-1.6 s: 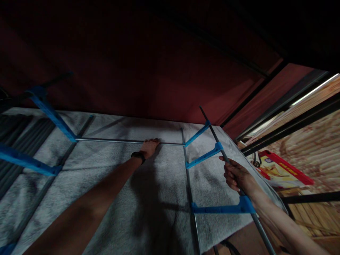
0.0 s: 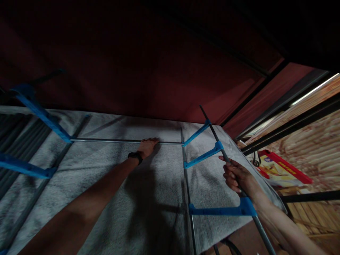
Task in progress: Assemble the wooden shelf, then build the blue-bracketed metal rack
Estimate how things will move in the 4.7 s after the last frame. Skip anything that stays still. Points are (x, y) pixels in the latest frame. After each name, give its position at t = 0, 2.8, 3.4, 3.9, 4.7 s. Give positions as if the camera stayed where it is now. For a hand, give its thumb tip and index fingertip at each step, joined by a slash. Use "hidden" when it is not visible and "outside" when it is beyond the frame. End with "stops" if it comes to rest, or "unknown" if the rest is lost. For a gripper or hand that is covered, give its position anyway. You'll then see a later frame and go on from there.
ladder-like rack side frame with blue brackets: (218, 147) (214, 153) (217, 153) (215, 153) (212, 152)
ladder-like rack side frame with blue brackets: (22, 167) (22, 167) (22, 167) (22, 167) outside
gray metal rod: (127, 141) (125, 142) (123, 144) (130, 145) (134, 145)
left hand: (152, 146)/(159, 143) (157, 147)/(160, 147) (154, 148)/(159, 148) (156, 148)/(159, 145) (66, 143)/(66, 145)
right hand: (226, 164)/(221, 157) (181, 144)/(182, 147) (180, 144)/(181, 145) unknown

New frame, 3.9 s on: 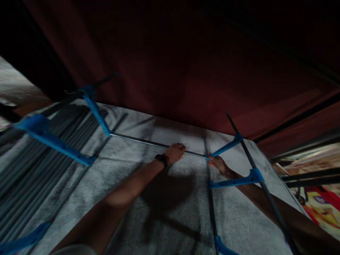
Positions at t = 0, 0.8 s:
left hand: (183, 154)/(185, 151) (110, 134)/(110, 136)

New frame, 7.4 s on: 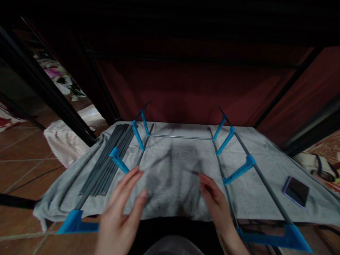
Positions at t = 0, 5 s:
right hand: (207, 191)/(205, 179) (183, 171)/(185, 162)

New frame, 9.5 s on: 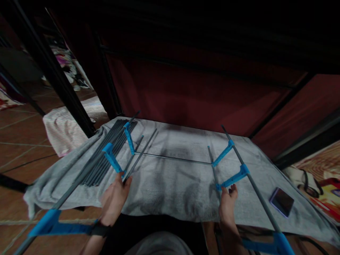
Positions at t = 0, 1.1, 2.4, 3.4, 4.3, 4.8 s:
ladder-like rack side frame with blue brackets: hidden (251, 184) (251, 182) (250, 181) (242, 170) (241, 170)
gray metal rod: (133, 169) (163, 170) (165, 142) (163, 135) (176, 138) (179, 138)
left hand: (132, 175)/(123, 174) (163, 173)/(165, 170) (177, 145)/(178, 143) (179, 138)/(179, 137) (176, 139)/(176, 139) (170, 139)/(172, 132)

